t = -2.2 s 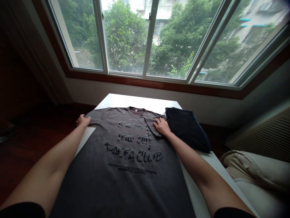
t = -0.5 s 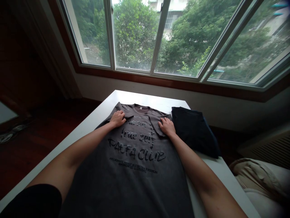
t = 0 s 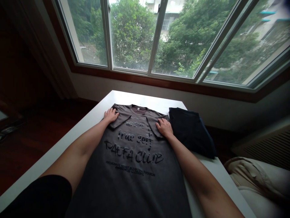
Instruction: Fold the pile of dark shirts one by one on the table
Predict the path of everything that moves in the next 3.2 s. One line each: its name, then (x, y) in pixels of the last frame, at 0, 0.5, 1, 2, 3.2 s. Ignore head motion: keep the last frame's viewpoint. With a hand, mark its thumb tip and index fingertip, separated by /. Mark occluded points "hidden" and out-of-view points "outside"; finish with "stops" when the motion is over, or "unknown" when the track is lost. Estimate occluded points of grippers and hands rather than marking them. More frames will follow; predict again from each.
dark gray printed T-shirt: (132, 150) (132, 150) (131, 152) (129, 156) (120, 152)
left hand: (119, 113)/(115, 110) (121, 111)/(118, 107) (133, 125)/(133, 125) outside outside
right hand: (157, 123)/(159, 120) (156, 123)/(158, 118) (160, 121)/(161, 118) (162, 114)/(160, 114) (139, 115)/(141, 111)

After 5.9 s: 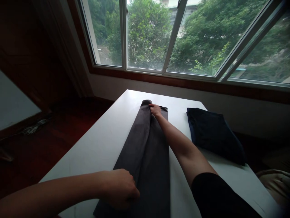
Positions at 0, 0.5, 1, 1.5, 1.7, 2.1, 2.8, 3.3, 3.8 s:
dark gray printed T-shirt: (144, 150) (146, 152) (145, 155) (145, 155) (145, 155) (143, 157) (145, 160) (144, 162) (145, 162)
left hand: (126, 205)/(126, 204) (148, 216)/(165, 196) outside/(155, 202) outside outside outside outside outside outside
right hand: (151, 108)/(149, 106) (145, 117)/(146, 112) (147, 126)/(145, 120) (158, 188)/(151, 169) outside/(154, 201) outside outside outside outside

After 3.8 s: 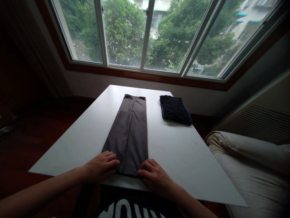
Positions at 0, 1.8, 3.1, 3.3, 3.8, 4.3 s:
dark gray printed T-shirt: (130, 131) (143, 147) (137, 133) stops
left hand: (112, 169)/(118, 167) (122, 136)/(127, 144) (131, 116)/(131, 112) (133, 116)/(131, 112) (135, 122)/(135, 116) (142, 127)/(141, 121)

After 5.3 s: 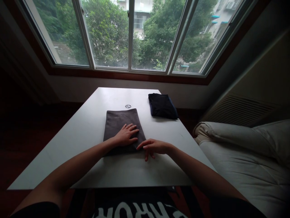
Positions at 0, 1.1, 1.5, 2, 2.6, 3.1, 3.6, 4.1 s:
left hand: (136, 138)/(138, 130) (121, 133)/(121, 125) (104, 136)/(105, 129) (103, 150)/(106, 138) (105, 156)/(113, 154) (98, 144)/(97, 145) (119, 156)/(124, 141) (106, 156)/(118, 147)
right hand: (143, 148)/(137, 150) (126, 138)/(128, 128) (138, 142)/(139, 133) (116, 140)/(114, 132) (115, 139)/(112, 134) (123, 145)/(122, 133) (131, 144)/(130, 133) (145, 153)/(139, 147)

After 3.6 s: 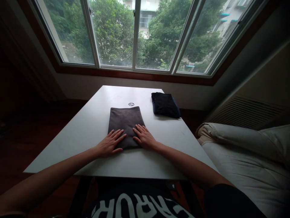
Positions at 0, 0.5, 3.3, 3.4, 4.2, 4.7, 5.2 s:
dark gray printed T-shirt: (127, 128) (127, 128) (168, 102) stops
left hand: (123, 149)/(127, 135) (110, 148)/(122, 140) (163, 112)/(164, 110) (162, 115)/(165, 110) (155, 117)/(159, 110) (159, 118)/(161, 113) (157, 118)/(160, 114)
right hand: (134, 138)/(133, 129) (147, 147)/(141, 141) (181, 105)/(180, 104) (175, 103)/(176, 100) (159, 96)/(160, 92) (154, 94)/(156, 92) (164, 97)/(165, 95)

